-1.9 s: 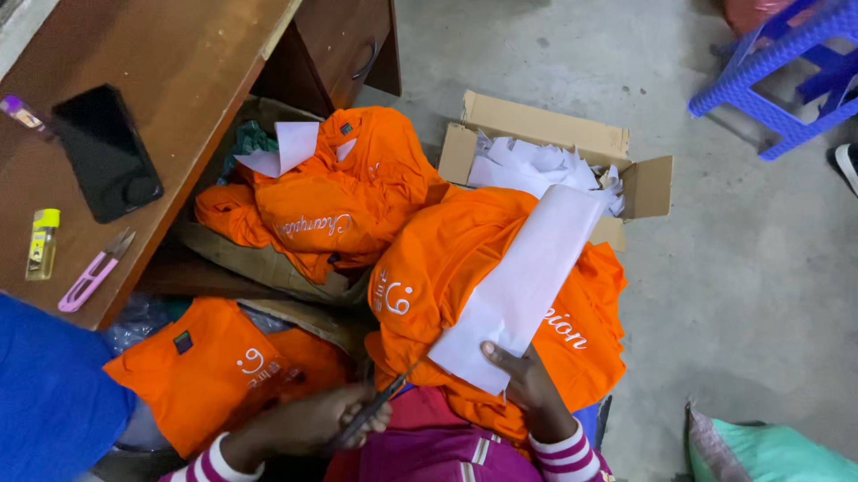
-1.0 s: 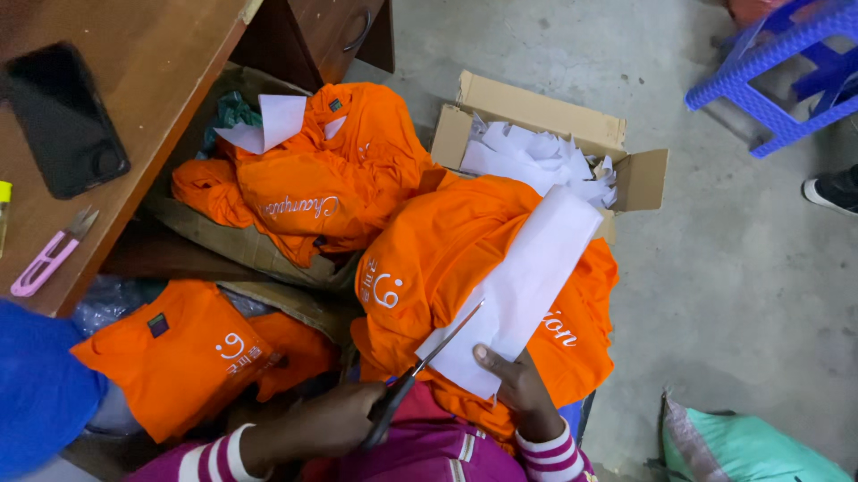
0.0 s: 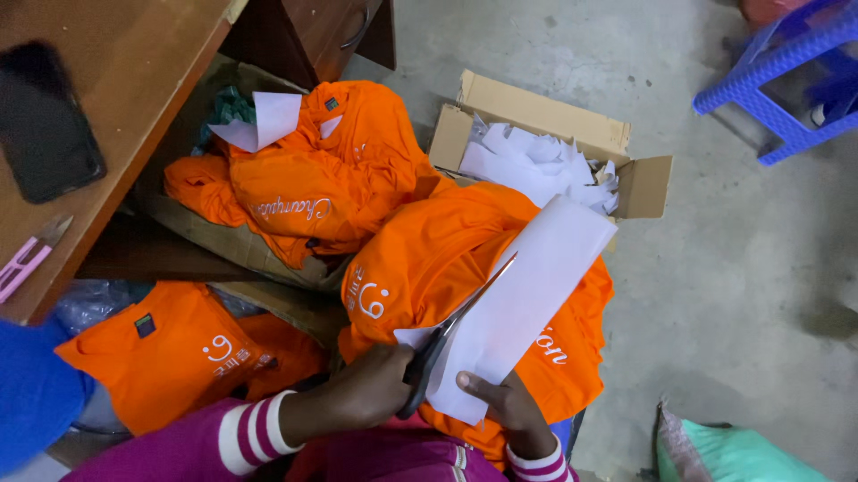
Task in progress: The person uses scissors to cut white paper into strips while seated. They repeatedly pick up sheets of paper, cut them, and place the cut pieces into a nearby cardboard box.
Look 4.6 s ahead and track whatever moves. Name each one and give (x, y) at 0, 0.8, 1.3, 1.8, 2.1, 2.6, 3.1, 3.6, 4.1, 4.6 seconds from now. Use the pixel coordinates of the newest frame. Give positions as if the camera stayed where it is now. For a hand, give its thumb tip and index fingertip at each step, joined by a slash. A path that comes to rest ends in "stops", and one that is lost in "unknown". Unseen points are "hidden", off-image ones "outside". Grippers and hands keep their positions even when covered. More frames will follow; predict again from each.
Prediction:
black-handled scissors: (444, 331) (458, 312) (477, 278) (465, 198) (475, 234) (273, 160) (351, 163) (488, 134) (361, 236) (309, 214)
orange T-shirt: (422, 265) (416, 263) (419, 251) (406, 291) (416, 238) (407, 259) (411, 245) (432, 310) (470, 303) (439, 286)
wide white paper strip: (520, 305) (514, 304) (510, 310) (509, 307) (498, 284) (307, 151) (256, 146) stops
narrow white paper trimming: hidden hidden (430, 321) (430, 321) (430, 321) (450, 246) (465, 235) (520, 248) (504, 301) (444, 255)
left hand: (406, 398)/(406, 398) (431, 383)/(432, 383) (452, 351)/(433, 340) (473, 253)/(445, 241) (472, 308)/(463, 287) (298, 151)/(298, 151) (367, 200)/(356, 199) (502, 182)/(495, 162) (419, 292)/(401, 295) (378, 263)/(366, 256)
right hand: (462, 383)/(449, 364) (456, 384)/(444, 363) (453, 388)/(443, 356) (455, 386)/(432, 352) (457, 366)/(446, 354) (456, 346)/(449, 361) (394, 381)/(391, 358) (525, 346)/(501, 332) (606, 267)/(588, 272) (395, 386)/(398, 322)

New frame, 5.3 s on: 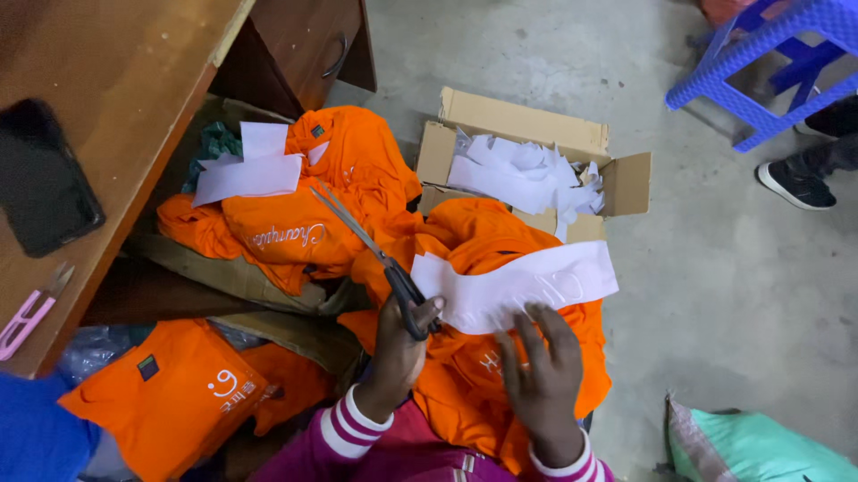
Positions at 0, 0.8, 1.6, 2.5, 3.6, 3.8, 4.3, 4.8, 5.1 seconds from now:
black-handled scissors: (386, 262) (434, 272) (414, 362) (392, 349) (411, 365) (410, 347) (423, 362) (430, 376) (443, 361)
orange T-shirt: (469, 341) (505, 321) (438, 291) (430, 286) (438, 281) (437, 279) (443, 284) (450, 290) (452, 291)
narrow white paper trimming: (516, 285) (522, 275) (520, 281) (488, 297) (484, 324) (482, 328) (503, 320) (514, 326) (513, 329)
left hand: (443, 306)/(416, 315) (450, 341)/(434, 326) (396, 421)/(400, 397) (349, 392)/(349, 378) (386, 427)/(376, 428) (404, 382)/(376, 386) (388, 415)/(383, 403) (400, 437)/(387, 434) (414, 418)/(418, 409)
right hand: (504, 342)/(523, 324) (438, 317)/(441, 311) (486, 315)/(486, 339) (474, 349)/(467, 332) (432, 392)/(418, 382) (462, 406)/(452, 371) (474, 367)/(485, 388) (463, 386)/(473, 406) (465, 390)/(472, 409)

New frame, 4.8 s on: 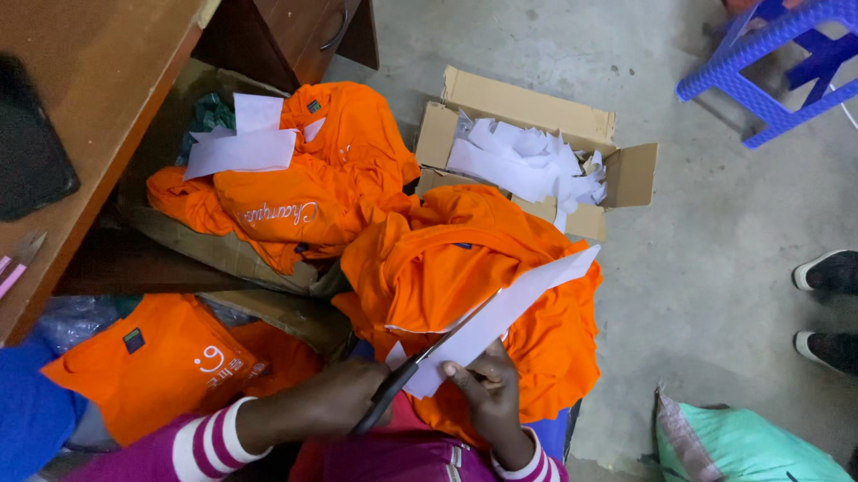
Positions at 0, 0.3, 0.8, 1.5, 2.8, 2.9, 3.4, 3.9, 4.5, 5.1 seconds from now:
black-handled scissors: (417, 360) (430, 346) (442, 334) (451, 347) (419, 346) (418, 349) (407, 376) (412, 378) (442, 272) (239, 39)
orange T-shirt: (442, 274) (444, 275) (441, 273) (447, 275) (446, 281) (445, 282) (446, 291) (440, 291) (431, 270) (358, 190)
narrow white paper trimming: (499, 312) (497, 315) (500, 319) (533, 324) (522, 375) (524, 376) (538, 390) (507, 395) (469, 392) (453, 364)
left hand: (382, 420)/(369, 416) (397, 402)/(402, 393) (409, 377)/(409, 365) (406, 392)/(410, 375) (390, 375)/(368, 358) (391, 379)/(368, 365) (353, 415)/(354, 403) (349, 423)/(352, 407) (422, 318)/(411, 294) (226, 68)/(213, 84)
right hand: (450, 372)/(458, 393) (451, 376)/(457, 396) (453, 374)/(455, 390) (496, 353)/(495, 373) (531, 369)/(514, 407) (515, 381)/(516, 362) (507, 397)/(487, 365) (482, 399)/(467, 376) (492, 390)/(464, 372) (579, 403)/(559, 415)

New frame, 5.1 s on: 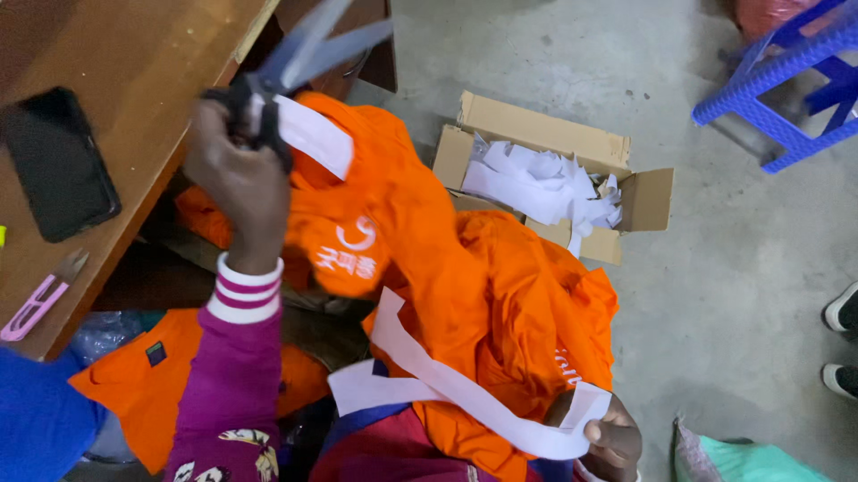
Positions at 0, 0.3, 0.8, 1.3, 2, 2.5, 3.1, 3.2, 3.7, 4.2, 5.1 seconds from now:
black-handled scissors: (272, 80) (324, 139) (355, 210) (395, 241) (410, 288) (379, 250) (430, 257) (428, 250) (500, 319) (530, 362) (453, 212)
orange T-shirt: (375, 214) (342, 165) (328, 188) stops
orange T-shirt: (536, 321) (536, 321) (536, 321) (525, 291) (545, 370) (611, 326) (558, 335) (550, 334) (548, 331) (522, 318) (516, 371)
narrow white paper trimming: (469, 395) (462, 372) (569, 164) (564, 187) stops
left hand: (260, 107)/(247, 121) (302, 170)/(295, 168) (371, 246)/(353, 247) (411, 285)/(402, 285) (449, 357)/(430, 299) (420, 305)/(405, 297) (477, 331)/(465, 311) (468, 326)/(457, 309) (508, 406)/(482, 392) (518, 414)/(523, 391) (465, 264)/(454, 253)
right hand: (593, 434)/(573, 445) (576, 407)/(550, 402) (596, 176)/(582, 180) (577, 209)/(562, 220) (532, 371)/(530, 340) (779, 309)/(795, 300) (554, 367)/(547, 331) (537, 363)/(523, 343) (561, 316)/(591, 340) (537, 322)/(524, 299) (555, 336)/(562, 340)

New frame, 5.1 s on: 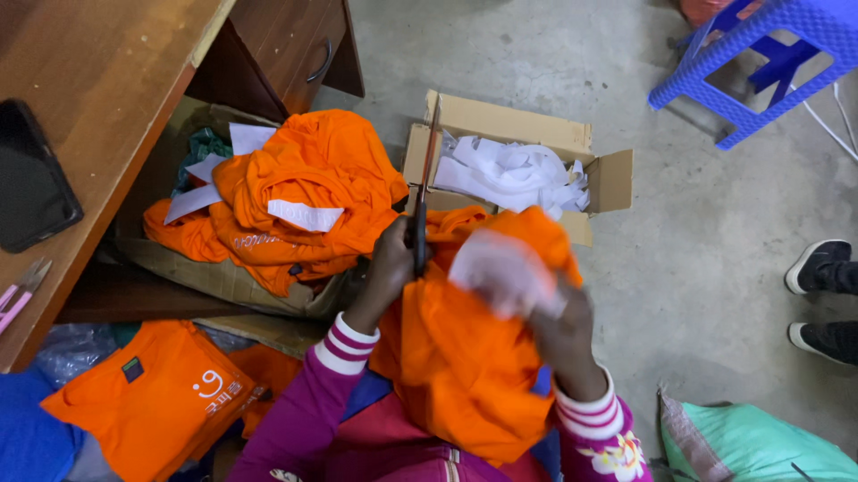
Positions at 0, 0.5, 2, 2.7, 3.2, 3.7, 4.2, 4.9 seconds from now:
black-handled scissors: (421, 201) (499, 253) (374, 234) (346, 168) (380, 146) (454, 106) (464, 124) (469, 225)
orange T-shirt: (476, 328) (454, 307) (460, 346) (442, 349) (450, 332) (431, 332) (428, 333) (453, 329)
white paper sheet: (503, 272) (511, 220) (509, 317) (459, 275) (474, 275) (478, 257) (480, 261) (522, 238)
left hand: (436, 250)/(425, 241) (514, 315)/(502, 288) (414, 301)/(402, 281) (375, 235)/(346, 232) (420, 210)/(402, 195) (460, 165)/(444, 147) (451, 184)/(437, 161) (476, 279)/(470, 265)
right hand: (520, 305)/(528, 309) (556, 217)/(545, 205) (595, 356)/(590, 347) (554, 358)/(525, 332) (544, 350)/(528, 335) (475, 390)/(487, 367) (472, 362)/(463, 354) (537, 330)/(515, 293)

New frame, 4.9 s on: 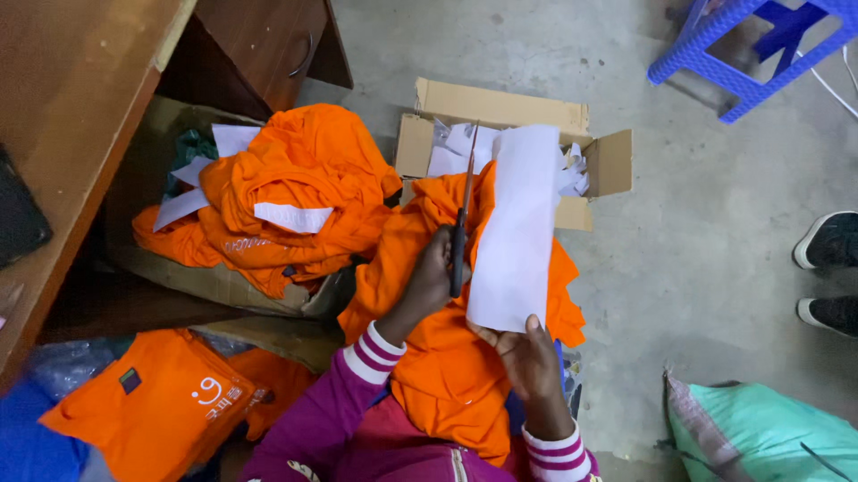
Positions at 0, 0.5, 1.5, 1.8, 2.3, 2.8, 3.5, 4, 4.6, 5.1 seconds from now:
black-handled scissors: (461, 218) (433, 209) (438, 371) (447, 346) (439, 314) (427, 272) (429, 222) (429, 222) (355, 138) (252, 164)
orange T-shirt: (449, 328) (440, 315) (424, 304) (418, 299) (419, 289) (411, 280) (425, 308) (418, 325) (410, 317) (417, 312)
white paper sheet: (516, 230) (498, 230) (505, 236) (495, 246) (484, 249) (465, 253) (474, 255) (473, 258) (461, 254) (338, 185)
left hand: (471, 274)/(463, 260) (446, 255)/(439, 248) (433, 440)/(414, 445) (450, 422)/(424, 434) (443, 388)/(420, 383) (439, 338)/(440, 358) (428, 274)/(445, 297) (441, 289)/(417, 284) (404, 193)/(395, 202) (308, 172)/(298, 182)
right hand: (535, 325)/(511, 287) (502, 323)/(488, 322) (512, 322)/(518, 289) (495, 333)/(487, 300) (481, 355)/(484, 398) (477, 371)/(479, 352) (481, 373)/(488, 354) (488, 358)/(486, 337) (488, 354)/(485, 335) (479, 363)/(467, 364)

